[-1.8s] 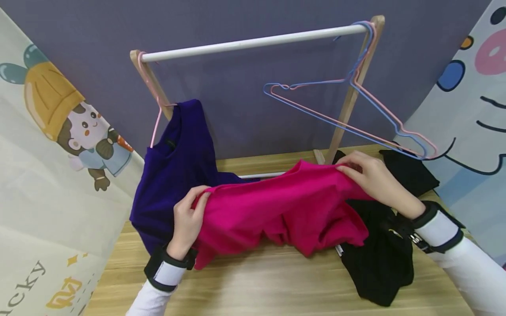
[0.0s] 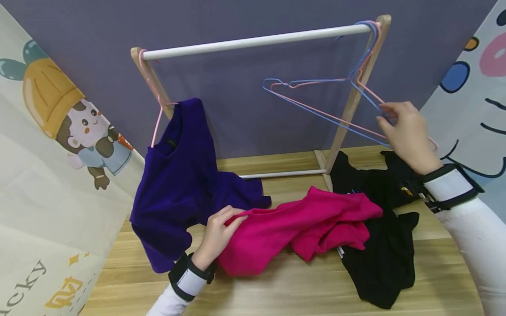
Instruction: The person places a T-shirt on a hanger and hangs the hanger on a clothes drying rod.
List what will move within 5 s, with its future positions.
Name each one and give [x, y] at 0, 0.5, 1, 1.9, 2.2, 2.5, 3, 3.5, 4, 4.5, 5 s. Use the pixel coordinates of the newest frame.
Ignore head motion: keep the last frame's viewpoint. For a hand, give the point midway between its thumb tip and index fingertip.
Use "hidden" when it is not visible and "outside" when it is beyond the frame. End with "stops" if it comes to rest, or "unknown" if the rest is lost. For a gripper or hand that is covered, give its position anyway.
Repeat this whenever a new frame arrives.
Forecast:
magenta T-shirt: [296, 226] [295, 227] [295, 227] [294, 225] [295, 225] [295, 226] [295, 227] [292, 227] [287, 228] [285, 226] [284, 224]
blue hanger: [349, 97] [345, 97] [350, 121] [359, 165] [362, 176] [360, 180] [344, 187] [314, 195] [284, 201] [275, 199] [270, 194]
left hand: [249, 218] [249, 221] [249, 221] [246, 217] [246, 216] [248, 218] [251, 219] [256, 211] [272, 206] [274, 201] [273, 193]
right hand: [386, 110] [375, 107] unknown

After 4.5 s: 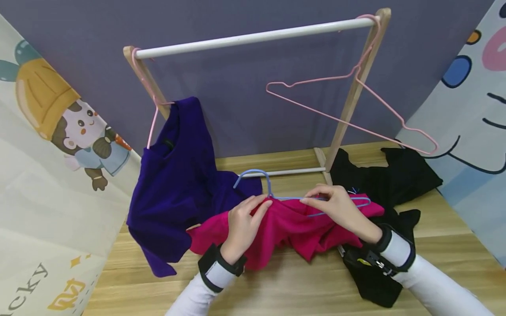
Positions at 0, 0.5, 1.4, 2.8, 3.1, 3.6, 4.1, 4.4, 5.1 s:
magenta T-shirt: [285, 226] [283, 224] [284, 219] [289, 221] [288, 221] [289, 228] [293, 229] [296, 229] [302, 228]
blue hanger: [274, 198] [268, 194] [251, 186] [240, 193] [247, 195] [264, 196] [272, 197] [279, 197] [306, 190]
left hand: [273, 201] [272, 193] [252, 188] [243, 196] [252, 199] [267, 199] [276, 198] [283, 199] [281, 204]
right hand: [307, 201] [316, 194] [318, 194] [360, 190] [356, 186] [333, 192] [325, 206] [322, 204] [337, 196]

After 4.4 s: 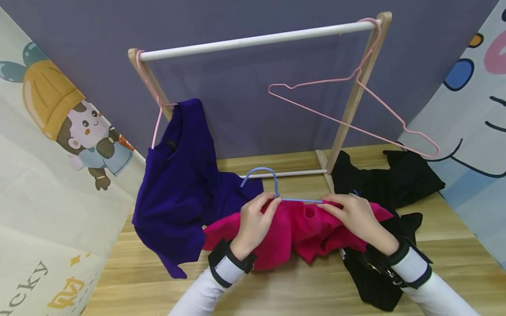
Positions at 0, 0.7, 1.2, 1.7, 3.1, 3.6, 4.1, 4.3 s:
magenta T-shirt: [296, 230] [302, 230] [310, 228] [306, 225] [316, 196] [288, 163] [265, 153] [258, 151]
blue hanger: [280, 198] [306, 191] [321, 190] [321, 184] [318, 132] [282, 88] [252, 77] [247, 77]
left hand: [283, 200] [282, 205] [264, 209] [261, 198] [252, 189] [239, 200] [236, 204] [237, 205]
right hand: [322, 206] [338, 198] [361, 199] [382, 214] [369, 199] [317, 149] [280, 131] [274, 131]

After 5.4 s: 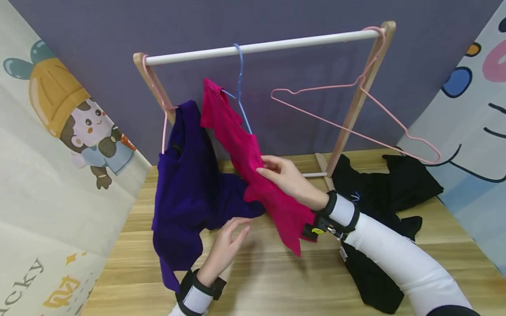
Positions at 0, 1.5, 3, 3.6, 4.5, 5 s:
blue hanger: hidden [215, 100] [226, 100] stops
black T-shirt: [383, 209] [383, 209] [383, 209] [383, 219] [371, 232] [347, 235]

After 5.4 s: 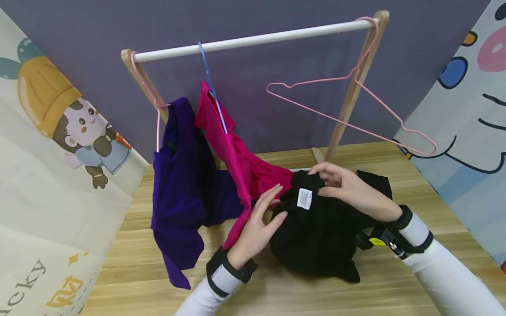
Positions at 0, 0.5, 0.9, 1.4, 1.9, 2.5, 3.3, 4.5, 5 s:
black T-shirt: [324, 226] [322, 231] [322, 232] [331, 234] [332, 236] [330, 220] [316, 224] [302, 196] [300, 214]
left hand: [286, 201] [294, 203] [283, 202] [272, 199] [267, 199] [268, 199] [252, 196] [221, 174] [240, 184]
right hand: [318, 183] [312, 181] [313, 185] [319, 204] [320, 216] [307, 235] [320, 218] [362, 148] [345, 191]

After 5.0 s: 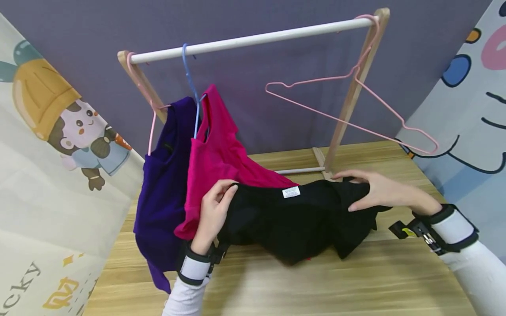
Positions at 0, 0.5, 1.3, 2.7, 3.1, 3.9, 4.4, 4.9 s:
black T-shirt: [299, 218] [301, 222] [308, 219] [307, 226] stops
pink hanger: [355, 97] [355, 97] [355, 97] [354, 97] [348, 97] [355, 121] [374, 163] [384, 174]
left hand: [238, 187] [250, 193] [255, 208] [263, 211] [262, 211] [263, 211] [257, 209] [254, 208]
right hand: [345, 193] [351, 194] [362, 179] [391, 103] [372, 98] [381, 119] [399, 154] [410, 166]

